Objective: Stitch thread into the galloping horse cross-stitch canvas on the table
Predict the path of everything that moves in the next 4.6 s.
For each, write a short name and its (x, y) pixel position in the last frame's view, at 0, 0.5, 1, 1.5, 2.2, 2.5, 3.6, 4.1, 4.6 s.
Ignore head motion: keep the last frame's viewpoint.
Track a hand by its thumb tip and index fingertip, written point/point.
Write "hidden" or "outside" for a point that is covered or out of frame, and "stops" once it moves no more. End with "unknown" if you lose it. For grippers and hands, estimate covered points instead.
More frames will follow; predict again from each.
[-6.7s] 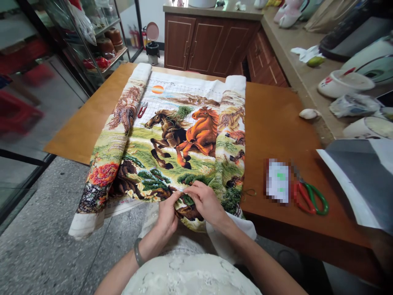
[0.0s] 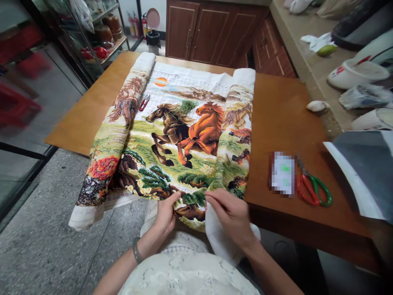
needle with green thread: (204, 194) (215, 187) (228, 179) (182, 191) (181, 194) (182, 193) (181, 192) (201, 181) (228, 167)

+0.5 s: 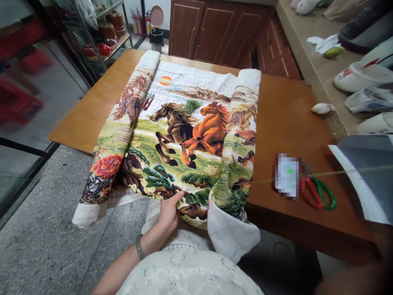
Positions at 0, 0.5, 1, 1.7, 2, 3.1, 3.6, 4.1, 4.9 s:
needle with green thread: (221, 188) (235, 180) (187, 191) (185, 194) (186, 193) (185, 192) (206, 182) (235, 168) (188, 191)

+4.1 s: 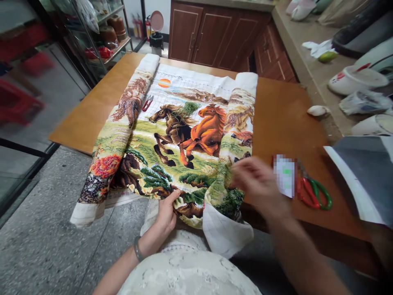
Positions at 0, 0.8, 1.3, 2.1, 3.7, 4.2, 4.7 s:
needle with green thread: (231, 168) (185, 191) (185, 190) (183, 190) (236, 182) (185, 191) (184, 191)
right hand: (224, 170)/(224, 170) (189, 192)/(187, 199) (189, 192)/(184, 198) (188, 189)/(182, 193) (220, 185)/(215, 183) (190, 192)/(182, 194) (188, 192)/(180, 194)

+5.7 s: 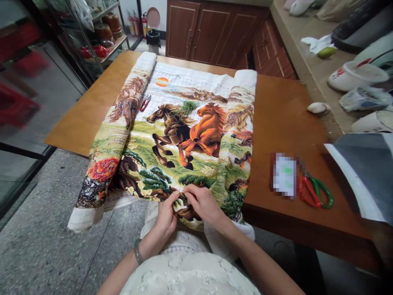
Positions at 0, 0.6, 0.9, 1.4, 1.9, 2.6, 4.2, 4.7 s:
needle with green thread: (183, 192) (182, 192) (179, 188) (203, 180) (240, 168) (182, 193) stops

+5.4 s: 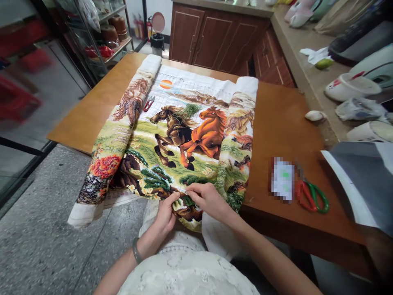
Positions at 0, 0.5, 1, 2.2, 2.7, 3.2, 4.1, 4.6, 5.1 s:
horse cross-stitch canvas: (180, 143) (180, 144) (180, 144) (179, 144) (180, 145) (175, 137) (170, 134) stops
needle with green thread: (185, 191) (185, 195) (183, 192) (186, 192) hidden hidden (169, 176) stops
left hand: (180, 193)/(179, 191) (182, 192)/(180, 189) (182, 193)/(179, 191) (174, 195)/(174, 192) (176, 205)/(173, 200) (174, 193)/(170, 188) (162, 178)/(163, 171) (160, 176)/(158, 166) (162, 176)/(161, 166)
right hand: (189, 190)/(185, 195) (189, 197)/(183, 201) (189, 194)/(181, 196) (192, 186)/(192, 179) (242, 209)/(234, 218) (187, 148)/(177, 142) (170, 175)/(169, 178) unknown

